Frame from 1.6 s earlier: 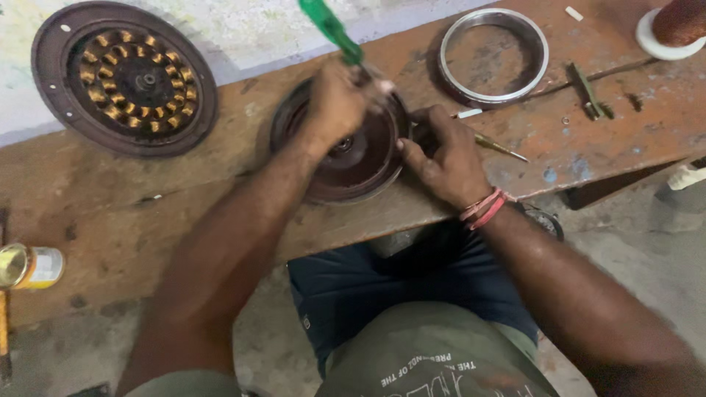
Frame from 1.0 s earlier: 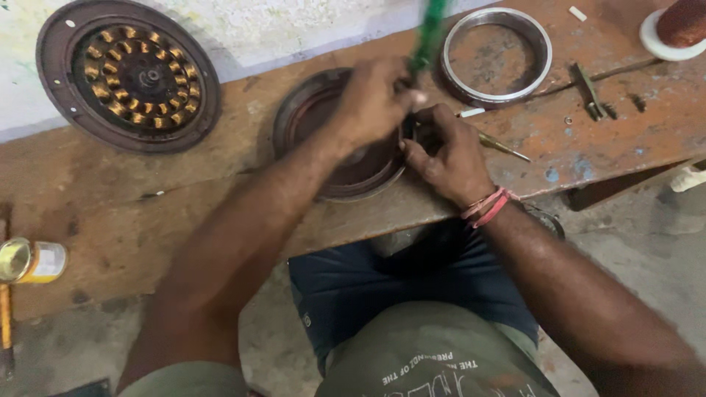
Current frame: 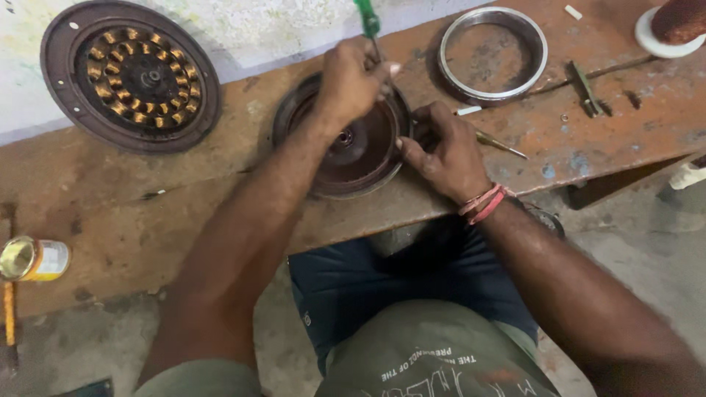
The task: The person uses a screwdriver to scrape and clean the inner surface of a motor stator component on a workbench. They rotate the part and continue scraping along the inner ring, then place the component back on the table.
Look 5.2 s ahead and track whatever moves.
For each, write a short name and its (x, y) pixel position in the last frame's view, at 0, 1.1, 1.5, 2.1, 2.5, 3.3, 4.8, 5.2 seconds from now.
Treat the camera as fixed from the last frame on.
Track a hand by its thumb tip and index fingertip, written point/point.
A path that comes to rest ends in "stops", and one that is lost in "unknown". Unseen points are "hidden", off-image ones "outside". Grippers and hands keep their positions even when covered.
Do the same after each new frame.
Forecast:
green-handled screwdriver: (372, 26) (397, 51) (374, 37) (395, 60) (380, 45) (417, 59) (460, 145) (432, 152)
left hand: (397, 65)/(386, 68) (408, 90)/(399, 91) (397, 77)/(386, 79) (404, 99)/(396, 92) (403, 86)/(392, 78) (410, 94)/(400, 77) (378, 109)/(366, 80) (327, 99)/(315, 66)
right hand: (402, 144)/(417, 121) (402, 142)/(415, 122) (402, 145)/(415, 123) (403, 144)/(419, 121) (402, 145)/(417, 122) (400, 143)/(413, 118) (438, 141)/(440, 129) (414, 146)/(423, 133)

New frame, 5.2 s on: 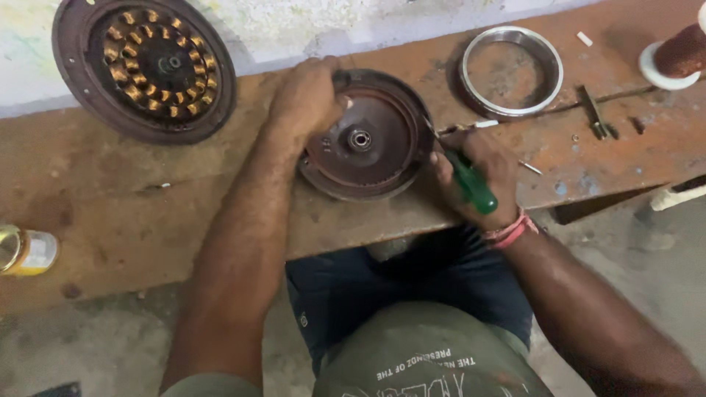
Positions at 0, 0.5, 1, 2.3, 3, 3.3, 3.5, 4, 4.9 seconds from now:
green-handled screwdriver: (457, 165) (470, 152) (460, 133) (460, 127) (446, 118) (445, 109) (463, 129) (463, 132) (462, 115)
left hand: (346, 104)/(337, 70) (338, 101)/(342, 74) (338, 101)/(342, 75) (346, 102)/(344, 75) (351, 103)/(355, 70) stops
right hand: (438, 158)/(449, 146) (439, 128)/(448, 123) (438, 115)/(445, 111) (432, 124)/(439, 111) (422, 117)/(424, 103) (414, 103)/(422, 98) (438, 123)/(439, 111) (433, 127)/(436, 114) (433, 106)/(436, 101)

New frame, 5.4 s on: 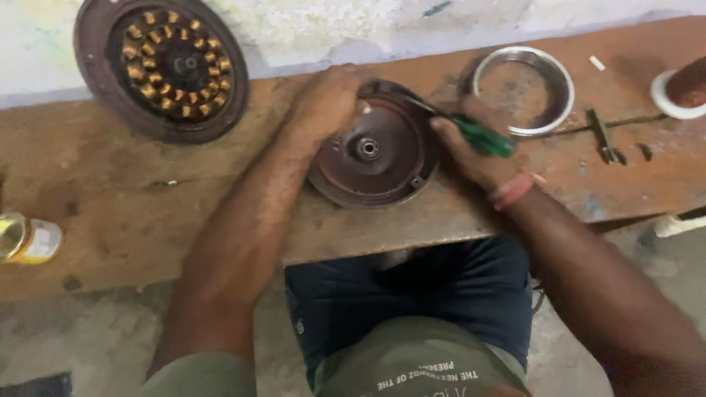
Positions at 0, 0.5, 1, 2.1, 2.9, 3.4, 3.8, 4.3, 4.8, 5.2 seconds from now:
green-handled screwdriver: (459, 124) (482, 165) (484, 176) (459, 130) (482, 146) (482, 118) (495, 159) (484, 161) (499, 162) (461, 142)
right hand: (439, 126)/(448, 116) (457, 158)/(461, 143) (465, 166)/(470, 154) (437, 132)/(441, 115) (458, 141)/(459, 129) (456, 121)/(459, 115) (471, 155)/(472, 141) (457, 151)/(463, 138) (468, 150)/(479, 142) (444, 145)/(448, 128)

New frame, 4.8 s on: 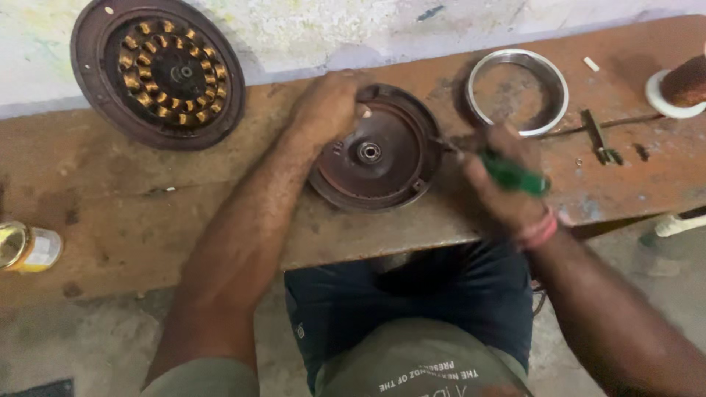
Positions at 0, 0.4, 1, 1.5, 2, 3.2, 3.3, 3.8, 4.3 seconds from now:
green-handled screwdriver: (490, 163) (451, 145) (470, 172) (479, 156) (483, 135) (462, 123) (484, 143) (478, 165) (471, 121)
dark maroon round motor cover: (374, 148) (369, 147) (376, 148) (375, 147) (375, 150) (369, 148) (373, 147) (384, 153) (388, 152)
left hand: (365, 110)/(369, 80) (364, 111)/(369, 79) (365, 114)/(369, 80) (365, 113)/(370, 80) (365, 113)/(373, 81) (362, 110)/(366, 79) (362, 112)/(362, 86) (374, 127)/(355, 80) (368, 122)/(356, 98)
right hand: (459, 153)/(469, 144) (435, 148)/(438, 132) (450, 163)/(455, 148) (453, 151)/(456, 133) (454, 133)/(457, 126) (436, 122)/(437, 113) (452, 137)/(456, 132) (455, 158)/(464, 140) (447, 124)/(448, 111)

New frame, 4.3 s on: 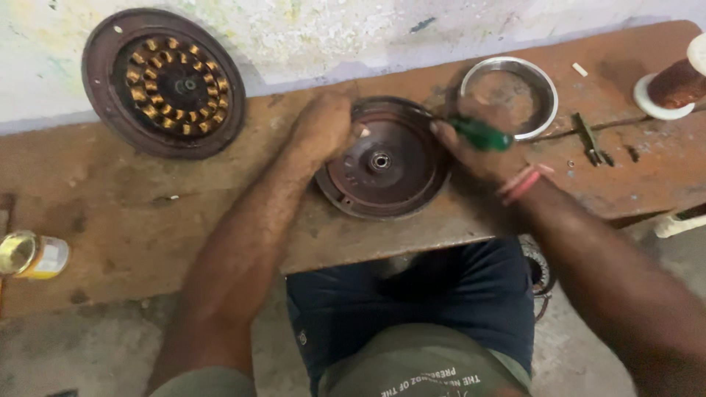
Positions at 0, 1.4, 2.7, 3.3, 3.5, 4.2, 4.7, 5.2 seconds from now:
green-handled screwdriver: (461, 126) (467, 124) (474, 116) (474, 121) (459, 117) (480, 120) (468, 121) (451, 114)
right hand: (438, 129)/(439, 117) (443, 121)/(454, 113) (451, 116)/(459, 108) (447, 132)/(452, 125) (438, 121)/(438, 111) (450, 128)/(454, 124) (445, 128)/(454, 123) (432, 122)/(432, 112)

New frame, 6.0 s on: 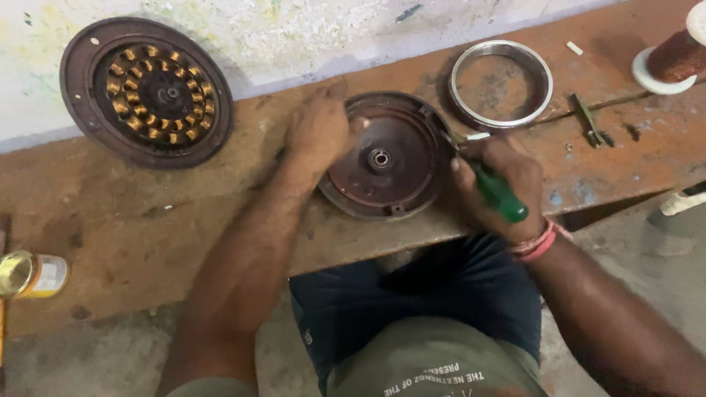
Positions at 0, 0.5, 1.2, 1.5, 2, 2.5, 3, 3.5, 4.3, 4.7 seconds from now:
green-handled screwdriver: (481, 176) (455, 168) (476, 151) (483, 186) (464, 179) (473, 149) (472, 148) (479, 149) (477, 183) (477, 175)
right hand: (458, 160)/(467, 152) (439, 166)/(443, 146) (453, 156)/(458, 141) (461, 182)/(468, 170) (445, 176)/(454, 164) (449, 140)/(460, 132) (448, 137)/(456, 127) (446, 145)/(455, 130) (455, 168)/(476, 165) (451, 164)/(459, 149)

